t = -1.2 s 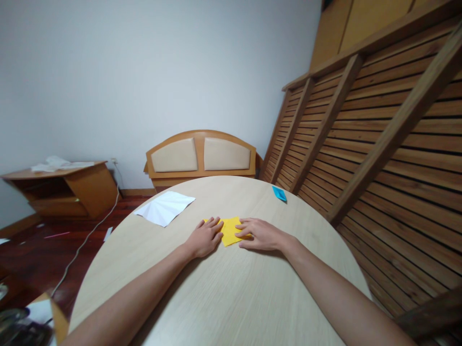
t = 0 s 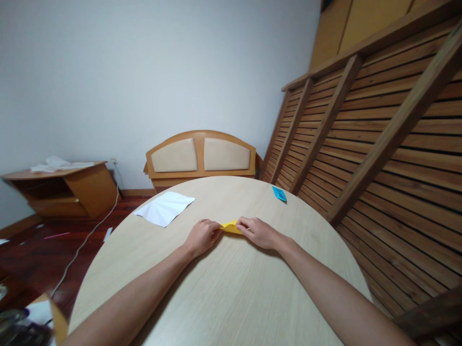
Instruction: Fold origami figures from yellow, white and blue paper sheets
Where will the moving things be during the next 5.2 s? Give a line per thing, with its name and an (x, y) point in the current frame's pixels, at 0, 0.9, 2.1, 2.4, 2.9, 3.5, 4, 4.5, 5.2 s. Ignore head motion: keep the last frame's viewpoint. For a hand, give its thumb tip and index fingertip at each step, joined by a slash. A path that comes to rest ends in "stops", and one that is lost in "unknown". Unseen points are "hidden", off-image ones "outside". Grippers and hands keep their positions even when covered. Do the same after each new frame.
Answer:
left hand: (221, 231)/(224, 233) (219, 219)/(216, 221) (226, 245)/(233, 240) (225, 247)/(232, 238) (227, 235)/(228, 237) (221, 232)/(221, 232) (223, 238)/(225, 238) (226, 235)/(226, 235) (229, 250)/(229, 231)
right hand: (237, 226)/(237, 232) (241, 217)/(241, 220) (242, 238)/(235, 229) (239, 244)/(234, 237) (239, 233)/(241, 235) (236, 239)/(228, 236) (236, 244)/(230, 238) (240, 253)/(239, 249) (245, 238)/(237, 230)

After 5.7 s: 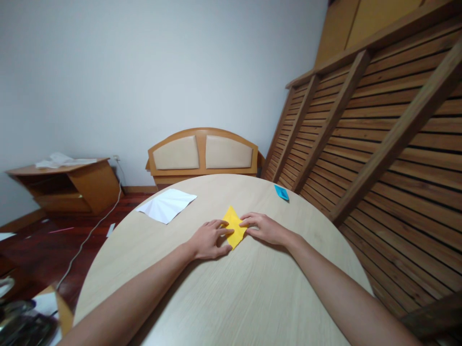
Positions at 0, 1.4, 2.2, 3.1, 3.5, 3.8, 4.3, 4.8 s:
right hand: (247, 231)/(238, 228) (240, 232)/(234, 220) (237, 242)/(234, 219) (241, 232)/(236, 226) (242, 232)/(235, 228) (247, 231)/(243, 230) (240, 229)/(234, 225) (238, 228)/(234, 226)

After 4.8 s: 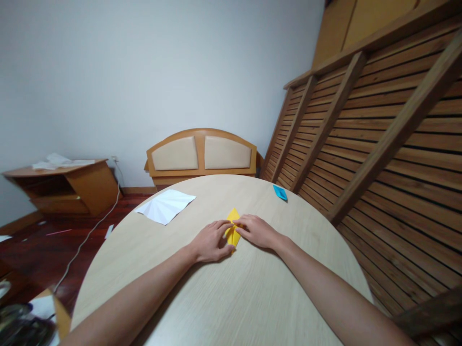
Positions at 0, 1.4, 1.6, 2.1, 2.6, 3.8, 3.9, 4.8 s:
left hand: (233, 249)/(235, 227) (227, 232)/(227, 233) (225, 232)/(227, 234) (225, 232)/(227, 234) (227, 237)/(227, 236) (218, 228)/(218, 228) (219, 228)/(220, 228) (225, 224)/(224, 227)
right hand: (235, 229)/(231, 227) (240, 234)/(234, 228) (240, 236)/(235, 228) (248, 238)/(239, 234) (247, 232)/(246, 233) (239, 228)/(239, 225) (239, 228)/(239, 224) (236, 226)/(238, 224)

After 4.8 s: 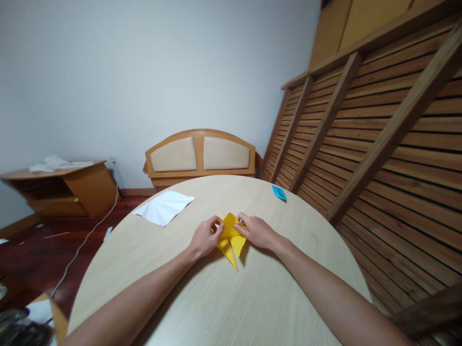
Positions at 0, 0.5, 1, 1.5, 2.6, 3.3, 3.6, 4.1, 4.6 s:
yellow paper sheet: (231, 237) (232, 237) (233, 238) (234, 237) (229, 230) stops
left hand: (224, 224)/(223, 228) (227, 226)/(223, 229) (224, 226)/(226, 226) (225, 232)/(224, 225) (225, 232)/(228, 223) (222, 231)/(226, 219) (222, 233)/(226, 222) (225, 236)/(230, 224) (226, 238)/(231, 227)
right hand: (235, 226)/(237, 225) (235, 226)/(237, 225) (239, 233)/(238, 226) (238, 229)/(238, 224) (233, 239)/(224, 230) (226, 254)/(221, 228) (231, 248)/(228, 225) (229, 242)/(225, 224) (230, 240)/(226, 224)

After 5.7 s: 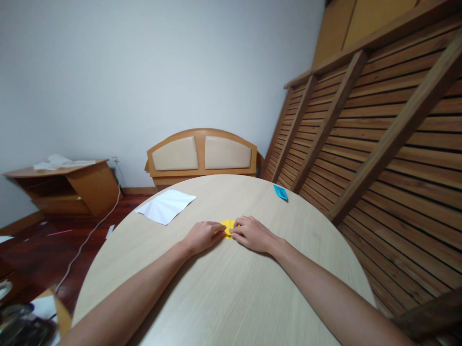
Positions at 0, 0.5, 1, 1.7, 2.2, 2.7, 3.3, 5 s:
left hand: (225, 233)/(227, 233) (221, 229)/(222, 231) (221, 233)/(229, 233) (227, 245)/(232, 244) (228, 246)/(231, 244) (226, 244)/(231, 241) (227, 239)/(229, 225) (228, 240)/(231, 224)
right hand: (232, 235)/(230, 236) (234, 231)/(229, 229) (236, 232)/(229, 233) (238, 230)/(234, 227) (238, 230)/(232, 227) (238, 231)/(234, 231) (230, 247)/(224, 228) (241, 234)/(232, 230)

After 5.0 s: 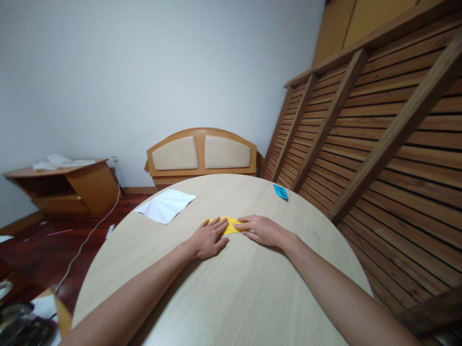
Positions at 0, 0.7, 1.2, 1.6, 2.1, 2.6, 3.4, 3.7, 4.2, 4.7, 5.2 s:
yellow paper sheet: (230, 226) (230, 226) (230, 226) (232, 227) (231, 228) (234, 230) (239, 232) (233, 230) stops
left hand: (229, 239)/(231, 223) (228, 237)/(232, 224) (224, 234)/(232, 228) (222, 229)/(228, 229) (224, 231)/(227, 232) (226, 225)/(222, 227) (231, 240)/(235, 239) (229, 239)/(231, 236) (227, 237)/(231, 237) (225, 237)/(229, 238) (225, 234)/(229, 234)
right hand: (242, 233)/(233, 229) (237, 231)/(231, 232) (241, 225)/(236, 226) (238, 233)/(231, 226) (239, 230)/(235, 229) (235, 228)/(242, 235) (245, 222)/(254, 228) (239, 228)/(234, 227) (238, 238)/(231, 235) (239, 238)/(235, 236) (239, 236)/(237, 236)

